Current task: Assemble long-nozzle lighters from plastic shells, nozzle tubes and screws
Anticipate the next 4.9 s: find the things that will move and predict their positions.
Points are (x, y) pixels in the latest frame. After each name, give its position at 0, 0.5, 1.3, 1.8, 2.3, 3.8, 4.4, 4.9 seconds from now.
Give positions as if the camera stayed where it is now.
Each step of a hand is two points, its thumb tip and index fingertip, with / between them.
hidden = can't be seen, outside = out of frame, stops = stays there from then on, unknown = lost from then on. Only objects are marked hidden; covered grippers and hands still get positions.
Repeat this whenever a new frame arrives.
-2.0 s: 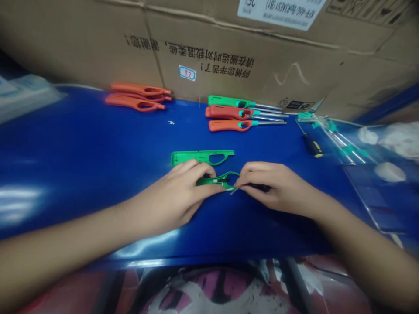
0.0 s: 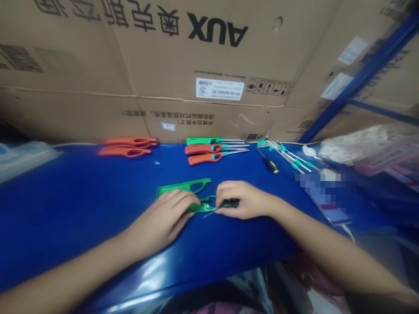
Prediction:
teal plastic trigger: (261, 143) (261, 143) (261, 143) (252, 155) (240, 169) (228, 180) (216, 196) (212, 203)
left hand: (192, 213)/(200, 208) (190, 215)/(208, 206) (190, 222)/(208, 211) (191, 220)/(207, 211) (192, 222)/(207, 211) (193, 221)/(208, 210) (191, 215)/(202, 206) (190, 217)/(203, 207)
right hand: (218, 213)/(218, 213) (250, 154)/(245, 152) (267, 157)/(269, 153) (273, 161)/(273, 159) (241, 166)/(238, 165) (226, 178)/(227, 176) (220, 197)/(223, 198) (219, 204)/(219, 207)

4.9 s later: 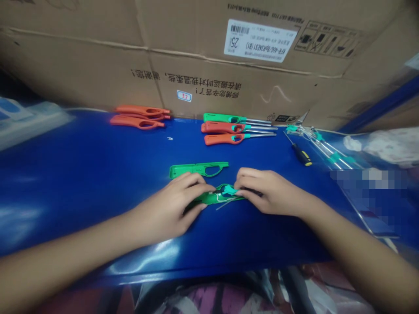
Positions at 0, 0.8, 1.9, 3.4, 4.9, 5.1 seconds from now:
teal plastic trigger: (228, 189) (224, 196) stops
left hand: (204, 202)/(219, 193) (205, 208)/(219, 197) (206, 208)/(218, 198) (205, 209)/(218, 199) (192, 214)/(223, 197) (191, 214)/(225, 200)
right hand: (238, 192)/(236, 195) (235, 200)/(236, 204) (235, 200)/(238, 204) (238, 204)/(234, 208) (237, 207)/(233, 207) (238, 208)/(229, 207)

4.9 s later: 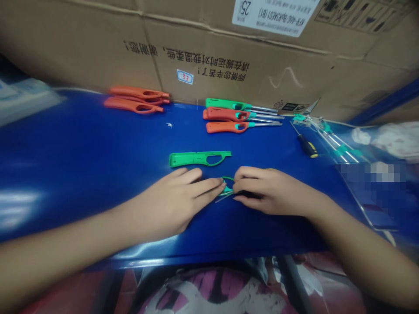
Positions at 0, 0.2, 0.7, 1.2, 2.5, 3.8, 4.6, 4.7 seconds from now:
clear lighter gas tank: hidden hidden hidden hidden (288, 108) (208, 180) (206, 184) (205, 184)
left hand: (192, 203)/(225, 187) (192, 203)/(227, 190) (195, 201)/(227, 191) (203, 194)/(222, 184) (205, 195)/(216, 189) (213, 185)/(213, 182) (210, 189)/(212, 184) (212, 189)/(212, 185)
right hand: (239, 198)/(235, 197) (240, 199)/(231, 197) (244, 197)/(238, 194) (296, 127)/(291, 123) (293, 117)/(293, 112) (230, 192)/(226, 188) (228, 185)/(228, 187) (228, 184)/(228, 187)

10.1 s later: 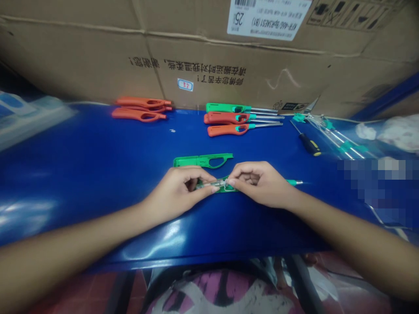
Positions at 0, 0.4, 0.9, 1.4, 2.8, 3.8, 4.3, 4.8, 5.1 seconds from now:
left hand: (218, 188)/(217, 185) (218, 187)/(216, 185) (218, 187)/(217, 185) (216, 187)/(218, 183) (207, 188)/(212, 188) (204, 189)/(209, 190) (202, 190)/(207, 191) (204, 191)/(211, 183) (206, 191)/(209, 187)
right hand: (227, 183)/(230, 186) (227, 184)/(230, 187) (227, 184)/(229, 184) (229, 181)/(229, 184) (241, 190)/(243, 191) (236, 198)/(219, 188) (237, 204)/(217, 186) (235, 187)/(223, 178) (237, 194)/(222, 189)

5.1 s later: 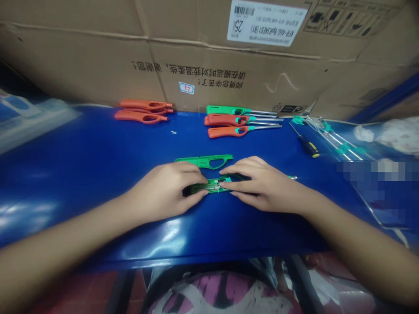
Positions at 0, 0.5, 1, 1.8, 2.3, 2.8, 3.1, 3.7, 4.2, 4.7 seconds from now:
left hand: (206, 192)/(209, 188) (208, 191)/(210, 191) (207, 191)/(210, 193) (207, 193)/(209, 193) (206, 193)/(208, 191) (205, 191)/(207, 188) (205, 191)/(207, 188) (204, 191)/(207, 188) (211, 197)/(217, 184) (212, 203)/(226, 187)
right hand: (236, 195)/(221, 190) (236, 199)/(222, 193) (235, 199)/(221, 191) (235, 200)/(218, 192) (234, 200)/(217, 192) (240, 190)/(222, 176) (241, 190)/(237, 188) (238, 187)/(241, 188) (238, 185)/(237, 186) (237, 184)/(236, 186)

